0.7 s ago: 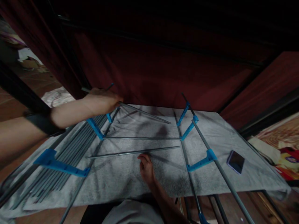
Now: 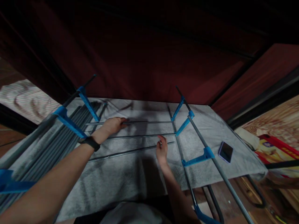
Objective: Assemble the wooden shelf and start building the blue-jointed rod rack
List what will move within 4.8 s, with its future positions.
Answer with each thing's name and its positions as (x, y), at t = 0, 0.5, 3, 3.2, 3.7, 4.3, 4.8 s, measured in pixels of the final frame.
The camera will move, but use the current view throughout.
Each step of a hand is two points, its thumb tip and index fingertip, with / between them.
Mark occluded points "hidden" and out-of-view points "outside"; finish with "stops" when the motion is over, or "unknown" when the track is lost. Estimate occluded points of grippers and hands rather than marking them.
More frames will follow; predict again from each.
gray metal rod: (131, 123) (128, 124) (129, 120) (130, 120) (134, 121) (136, 122) (139, 120)
left hand: (124, 125)/(125, 123) (122, 127)/(123, 126) (122, 123)/(125, 121) (122, 123)/(126, 121) (121, 123)/(126, 120) (110, 122)/(111, 120) (96, 126)/(97, 122)
right hand: (159, 144)/(158, 137) (173, 122)/(175, 118) (171, 123)/(170, 119) (172, 123)/(172, 120) (167, 124)/(170, 118) (140, 123)/(137, 122) (141, 122)/(138, 121)

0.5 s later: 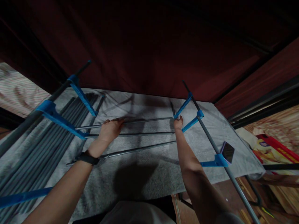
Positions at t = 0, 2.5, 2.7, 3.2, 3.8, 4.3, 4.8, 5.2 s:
gray metal rod: (128, 121) (129, 117) (130, 116) (135, 118) (137, 118) (140, 116) stops
rack side frame with blue joints: (63, 123) (63, 123) (63, 123) (63, 123) (63, 123) (67, 126) stops
left hand: (122, 125)/(123, 123) (122, 119)/(125, 117) (121, 119)/(126, 117) (121, 119)/(126, 117) (109, 119)/(109, 116) (93, 121)/(93, 117) stops
right hand: (176, 120)/(178, 116) (174, 120)/(172, 116) (175, 121)/(174, 117) (170, 122)/(173, 116) (141, 120)/(138, 118) stops

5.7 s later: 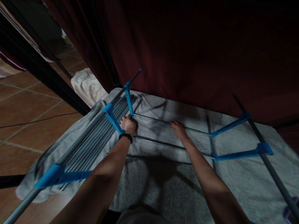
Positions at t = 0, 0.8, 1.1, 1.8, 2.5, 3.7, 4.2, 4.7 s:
gray metal rod: (171, 123) (170, 124) (171, 124) (170, 126) (166, 123) stops
left hand: (131, 120)/(130, 116) (131, 120)/(131, 116) (131, 120)/(131, 116) (130, 121)/(131, 116) (132, 119)/(128, 117) (163, 123)/(168, 122) stops
right hand: (172, 126)/(169, 124) (170, 126)/(169, 124) (166, 125)/(166, 124) (166, 125)/(165, 126) (201, 137)/(201, 132) (211, 136)/(208, 133) unknown

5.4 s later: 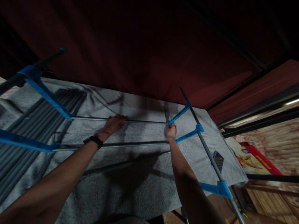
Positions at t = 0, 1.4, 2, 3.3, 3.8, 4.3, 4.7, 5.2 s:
rack side frame with blue joints: (23, 142) (23, 142) (23, 142) (16, 142) (15, 141) (14, 138) (19, 136) (19, 136)
left hand: (123, 122)/(127, 120) (123, 122)/(127, 120) (124, 123)/(129, 121) (72, 120)/(70, 119) (71, 120)/(69, 119) (78, 123)/(66, 118) (110, 148)/(113, 142) (73, 160)/(75, 150)
right hand: (169, 127)/(168, 125) (168, 126)/(168, 125) (168, 126)/(169, 125) (167, 126)/(168, 127) (167, 127)/(169, 126) (167, 131)/(167, 128) (173, 157)/(174, 150) (172, 149)/(171, 145)

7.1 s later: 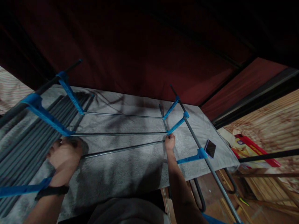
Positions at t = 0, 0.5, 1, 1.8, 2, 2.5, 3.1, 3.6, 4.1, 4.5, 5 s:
right hand: (168, 137)/(168, 135) (152, 153)/(156, 143) (151, 167)/(150, 157) (256, 183)/(240, 169) (217, 145)/(210, 140) (199, 138)/(192, 135) (200, 137)/(192, 134) (200, 137)/(194, 136) (200, 136)/(193, 133) (200, 134)/(192, 130) (198, 133)/(191, 129)

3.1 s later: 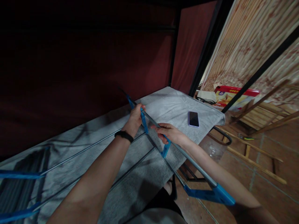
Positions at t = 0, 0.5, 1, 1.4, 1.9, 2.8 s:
left hand: (141, 103)/(143, 107) (141, 103)/(142, 106) (140, 104)/(143, 107) (140, 102)/(142, 106) (139, 103)/(142, 106) (103, 167)/(106, 160)
right hand: (154, 130)/(151, 128) (153, 130)/(152, 130) (152, 129)/(151, 128) (151, 127)/(149, 125) (149, 127)/(147, 124) (158, 157)/(157, 152)

